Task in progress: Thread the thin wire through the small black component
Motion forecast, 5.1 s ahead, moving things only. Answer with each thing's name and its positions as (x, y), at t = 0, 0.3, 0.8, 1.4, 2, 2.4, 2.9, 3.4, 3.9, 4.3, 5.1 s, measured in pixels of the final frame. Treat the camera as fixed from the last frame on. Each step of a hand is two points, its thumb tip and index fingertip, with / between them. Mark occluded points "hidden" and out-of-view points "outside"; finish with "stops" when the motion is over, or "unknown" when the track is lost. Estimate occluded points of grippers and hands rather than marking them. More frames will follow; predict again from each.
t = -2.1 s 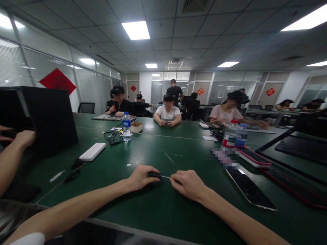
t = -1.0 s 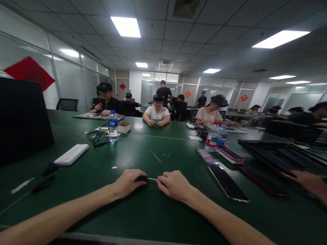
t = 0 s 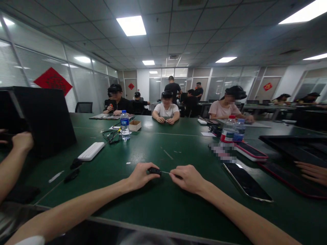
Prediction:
left hand: (159, 176)/(159, 171) (158, 176)/(159, 172) (157, 177)/(159, 172) (159, 177)/(159, 171) (157, 175)/(159, 169) (158, 176)/(159, 170) (159, 176)/(161, 170) (155, 172)/(159, 162) (157, 171)/(160, 171) (158, 171)/(161, 171) (159, 175)/(158, 176)

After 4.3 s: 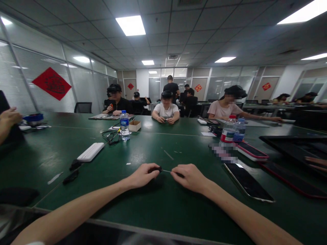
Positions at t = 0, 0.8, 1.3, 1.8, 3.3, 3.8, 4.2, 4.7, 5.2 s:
small black plastic component: (156, 169) (155, 171) (155, 176) (155, 177) (158, 181) (153, 172) (154, 172) (154, 173) (154, 178)
thin wire-like metal tool with black handle: (171, 171) (168, 173) (167, 179) (167, 178) (166, 183) (169, 174) (168, 173) (166, 175) (168, 179)
left hand: (159, 172)/(162, 171) (160, 176)/(158, 177) (159, 177)/(157, 179) (159, 179)/(157, 180) (161, 187)/(161, 185) (158, 175)/(158, 174) (158, 176)/(159, 173) (158, 176)/(157, 173) (158, 181)/(158, 178)
right hand: (173, 174)/(171, 175) (171, 177)/(172, 178) (170, 182)/(171, 181) (171, 179)/(172, 182) (168, 184)/(169, 184) (173, 175)/(171, 176) (172, 175)/(171, 176) (169, 177)/(170, 178) (171, 180)/(171, 182)

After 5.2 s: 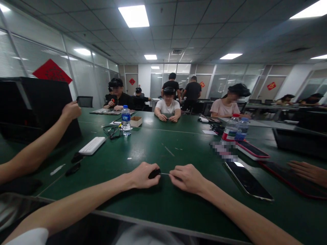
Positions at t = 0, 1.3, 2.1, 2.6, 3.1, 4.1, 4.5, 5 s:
small black plastic component: (155, 174) (155, 171) (158, 170) (159, 169) (159, 169) (157, 170) stops
left hand: (159, 176)/(159, 174) (160, 174)/(160, 169) (161, 174)/(161, 169) (159, 173)/(163, 168) (158, 170)/(161, 167) (159, 173)/(162, 170) stops

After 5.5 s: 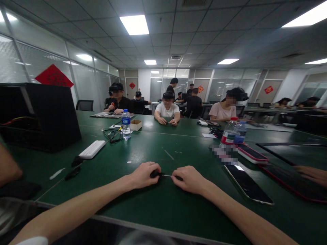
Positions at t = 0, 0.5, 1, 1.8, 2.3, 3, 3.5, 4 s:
small black plastic component: (155, 174) (155, 174) (152, 167) (155, 174) (155, 175) (156, 176) (154, 168) (149, 163)
thin wire-like metal tool with black handle: (172, 176) (171, 176) (170, 177) (171, 176) (170, 177) (170, 177) (171, 176) (176, 169)
left hand: (157, 177)/(160, 173) (157, 178)/(159, 174) (152, 170)/(153, 167) (156, 177)/(159, 174) (157, 178)/(158, 175) (157, 176)/(161, 175) (157, 169)/(159, 167) (153, 165)/(155, 164)
right hand: (173, 177)/(175, 180) (172, 178)/(174, 181) (172, 178)/(174, 181) (172, 178)/(174, 181) (172, 178)/(174, 182) (172, 179)/(174, 181) (172, 177)/(174, 180) (177, 170)/(179, 174)

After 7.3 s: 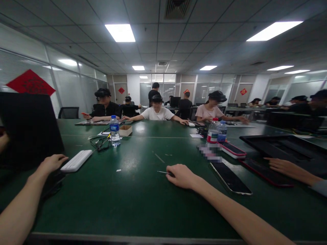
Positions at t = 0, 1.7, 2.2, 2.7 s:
left hand: (68, 157)/(66, 158) (65, 162)/(63, 161) (65, 163)/(63, 161) (65, 157)/(62, 157)

